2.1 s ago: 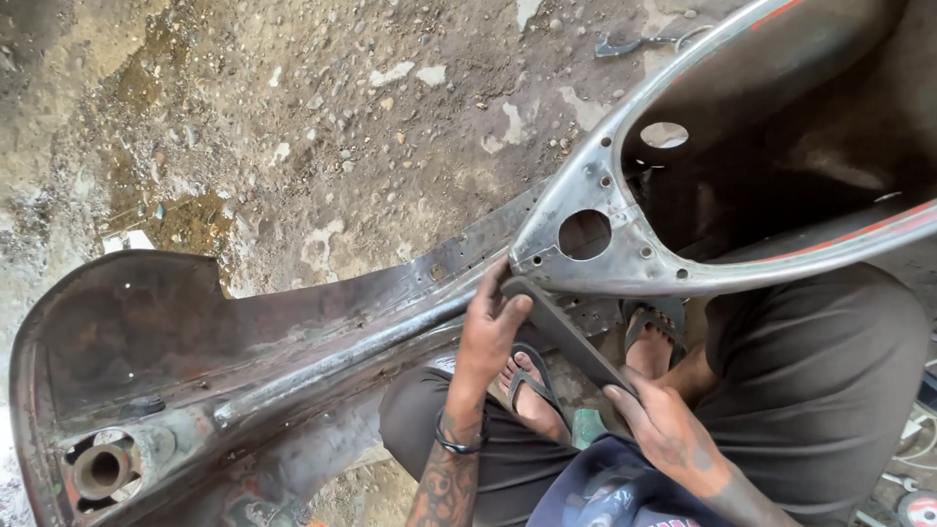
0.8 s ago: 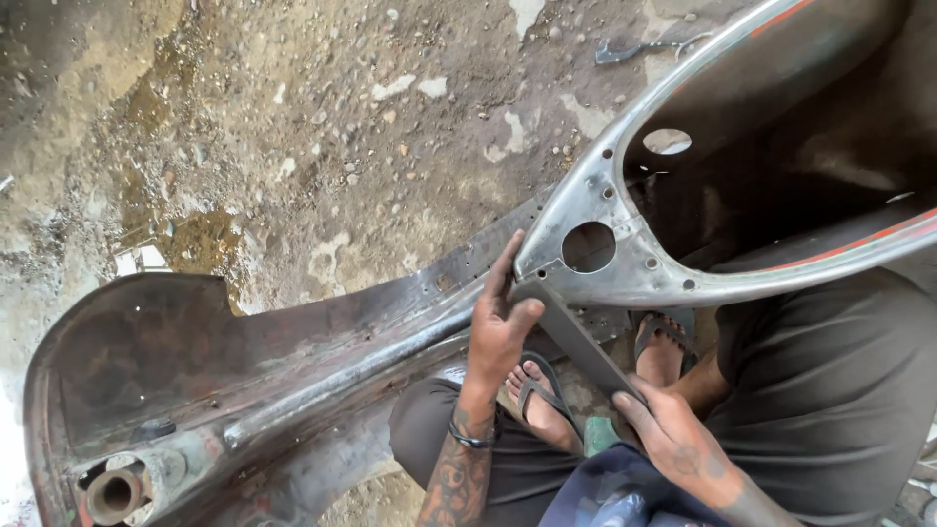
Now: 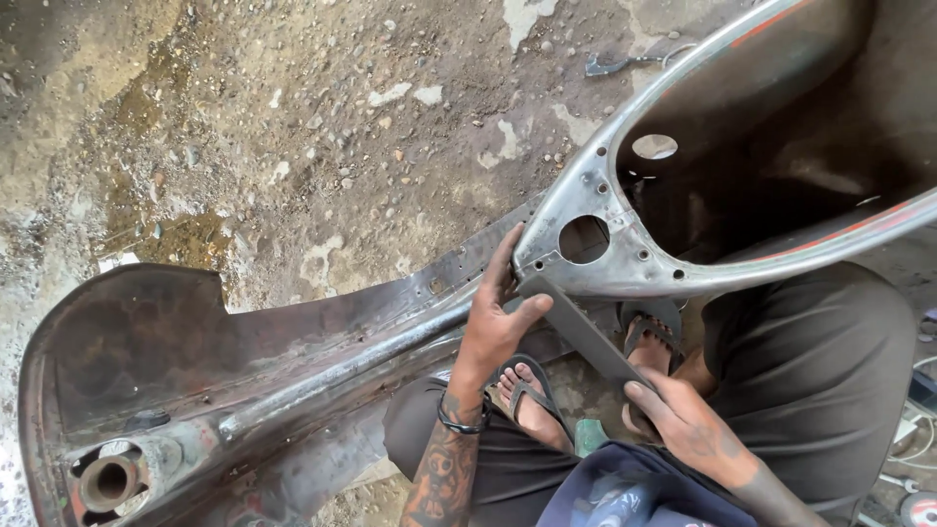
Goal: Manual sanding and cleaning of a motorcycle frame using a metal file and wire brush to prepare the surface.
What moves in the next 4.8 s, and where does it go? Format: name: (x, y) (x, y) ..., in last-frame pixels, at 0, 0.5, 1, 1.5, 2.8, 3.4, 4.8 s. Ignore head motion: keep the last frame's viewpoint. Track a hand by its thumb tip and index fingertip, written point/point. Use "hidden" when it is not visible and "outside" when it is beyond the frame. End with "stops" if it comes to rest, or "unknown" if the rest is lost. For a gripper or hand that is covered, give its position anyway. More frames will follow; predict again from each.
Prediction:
wire brush with flat dark grey handle: (589, 341) (583, 322) (570, 319) (577, 326) (577, 331) (577, 316) (830, 277)
left hand: (546, 292)/(520, 225) (533, 279)/(520, 216) (519, 276)/(519, 226) (531, 286)/(516, 226) (539, 292)/(523, 233) (535, 274)/(522, 214) (546, 284)/(516, 214)
right hand: (619, 377)/(625, 407) (612, 366)/(623, 400) (606, 361)/(617, 392) (617, 366)/(633, 399) (612, 371)/(607, 394) (609, 360)/(616, 394) (828, 336)/(775, 368)

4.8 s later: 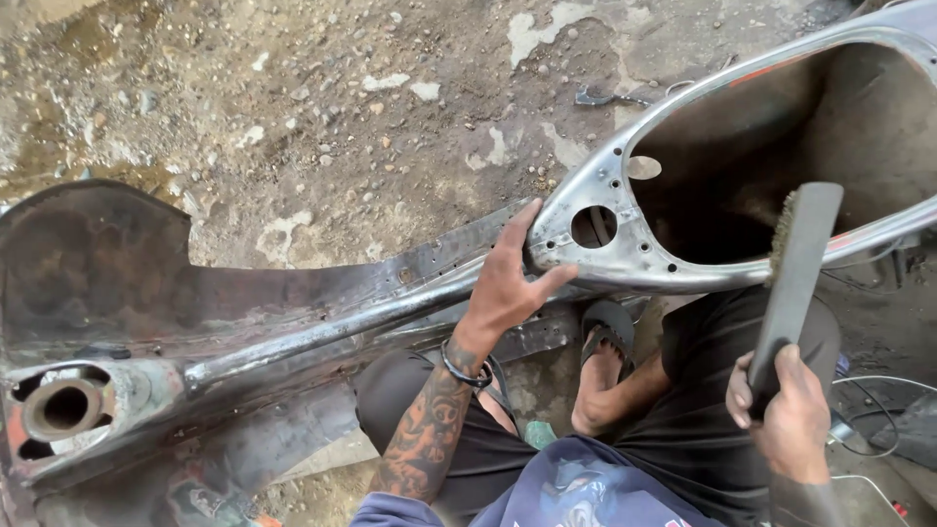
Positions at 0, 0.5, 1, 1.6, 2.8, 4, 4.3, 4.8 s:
wire brush with flat dark grey handle: (794, 290) (785, 283) (687, 315) (597, 344) (551, 278) (527, 297) (581, 354) (558, 316)
left hand: (569, 262)/(538, 200) (551, 254)/(534, 203) (505, 224)/(520, 201) (562, 288)/(529, 204) (533, 236)/(541, 217) (515, 234)/(518, 206) (538, 256)/(531, 202) (539, 260)/(533, 204)
right hand: (788, 339)/(741, 366) (773, 342)/(724, 374) (649, 388)/(647, 366) (606, 402)/(613, 365) (569, 354)/(574, 307) (556, 366)/(549, 316) (605, 413)/(600, 376) (582, 375)/(580, 333)

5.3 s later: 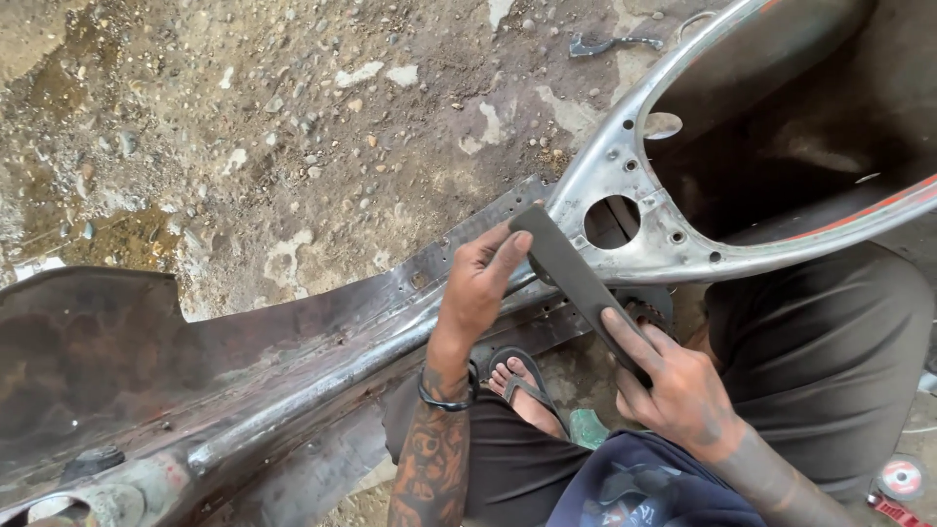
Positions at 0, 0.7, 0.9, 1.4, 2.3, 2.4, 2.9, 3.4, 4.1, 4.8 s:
wire brush with flat dark grey handle: (583, 288) (566, 272) (600, 315) (560, 261) (557, 272) (574, 290) (595, 300) (609, 326) (568, 271) (596, 305)
left hand: (528, 241)/(540, 207) (500, 217)/(510, 276) (538, 270)/(540, 207) (499, 223)/(497, 272) (504, 219)/(540, 219) (520, 244)/(535, 234) (539, 259)/(539, 217) (557, 291)/(539, 207) (533, 253)/(546, 222) (547, 269)/(539, 207)
right hand: (622, 365)/(629, 361) (599, 342)/(581, 295) (632, 380)/(627, 341) (595, 340)/(591, 290) (590, 348)/(580, 298) (608, 368)/(605, 315) (619, 372)/(619, 323) (646, 398)/(637, 349) (602, 351)/(595, 299) (625, 375)/(621, 329)

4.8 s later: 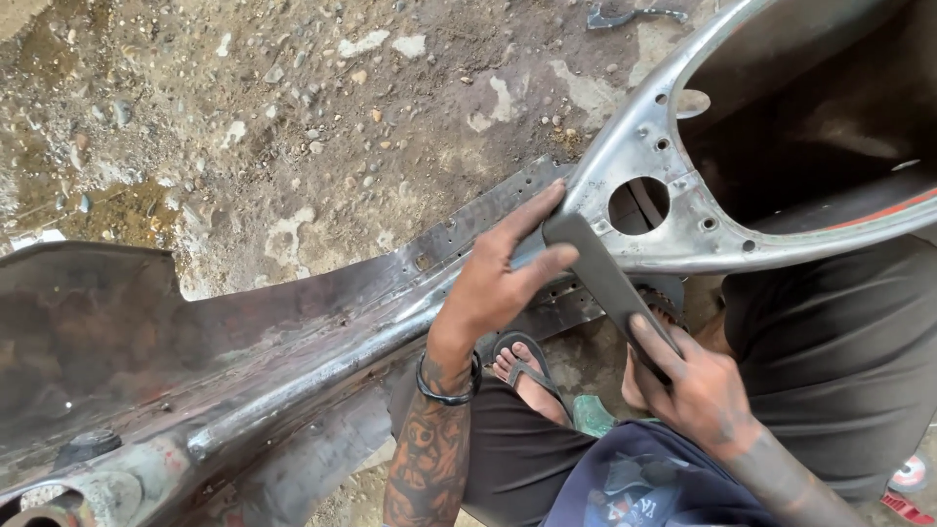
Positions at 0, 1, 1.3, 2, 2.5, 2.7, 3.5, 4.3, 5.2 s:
wire brush with flat dark grey handle: (612, 291) (574, 251) (638, 320) (604, 280) (619, 302) (594, 265) (608, 290) (621, 284) outside
left hand: (571, 253)/(562, 185) (544, 211)/(562, 188) (591, 291)/(560, 183) (557, 250)/(561, 192) (572, 271)/(560, 189) (553, 227)/(566, 197) (565, 253)/(563, 189) (571, 254)/(563, 194) (549, 234)/(564, 196)
right hand: (639, 364)/(638, 317) (607, 328)/(597, 286) (670, 384)/(664, 343) (633, 364)/(632, 317) (651, 372)/(647, 331) (622, 350)/(620, 310) (634, 364)/(636, 325) (640, 361)/(641, 312) outside

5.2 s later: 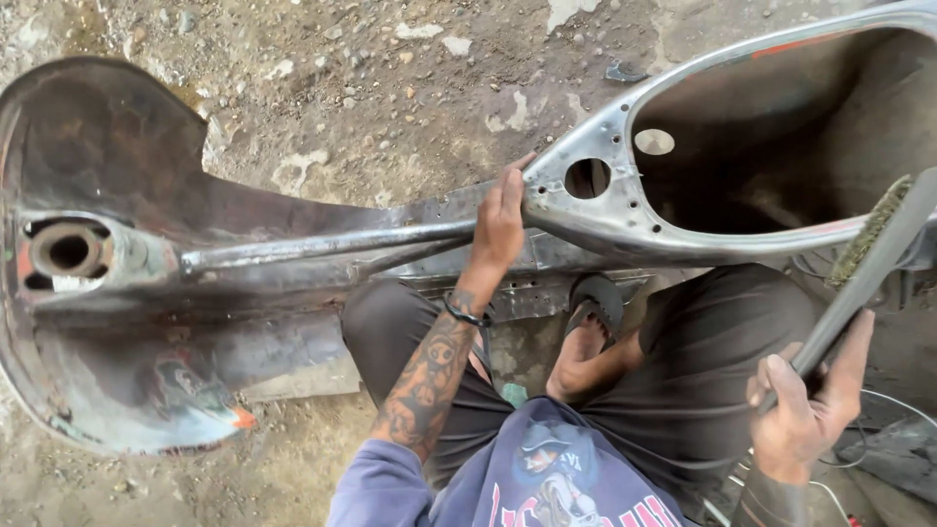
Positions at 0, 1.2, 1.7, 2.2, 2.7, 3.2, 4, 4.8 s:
wire brush with flat dark grey handle: (864, 285) hidden (596, 112) (584, 147) (610, 124) (580, 194) (608, 109) (574, 202)
left hand: (515, 173)/(535, 157) (496, 170)/(487, 128) (482, 196)/(455, 211) (482, 196)/(462, 209) (483, 193)/(460, 206) (480, 200)/(464, 199) (479, 194)/(462, 197) (481, 192)/(463, 194)

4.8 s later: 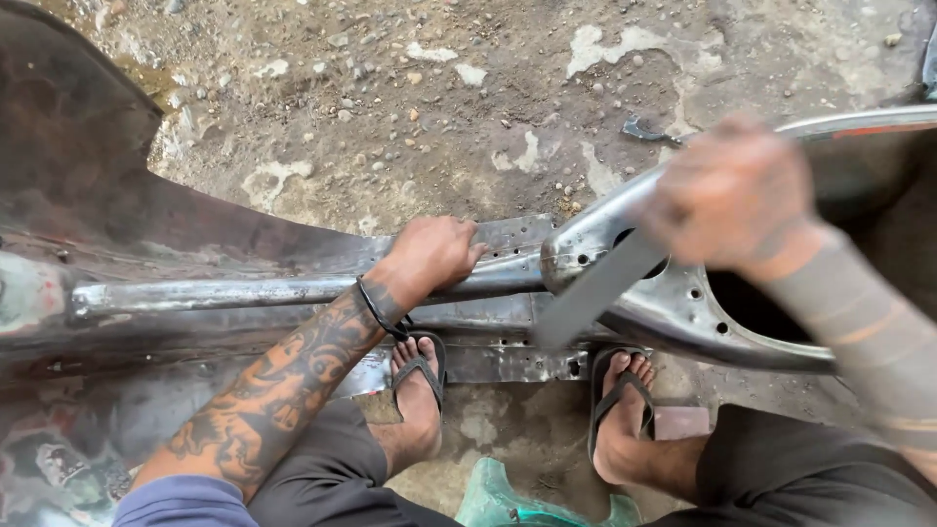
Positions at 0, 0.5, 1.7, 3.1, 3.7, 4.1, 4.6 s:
wire brush with flat dark grey handle: (611, 278) (616, 248) (605, 263) (659, 192) (635, 209) (643, 200) (577, 306)
right hand: (659, 186)/(674, 197) (653, 168)/(692, 194) (666, 177)/(680, 198) (710, 139)/(745, 193) (674, 158)/(696, 192) (665, 133)/(709, 176) (613, 218)/(637, 244)

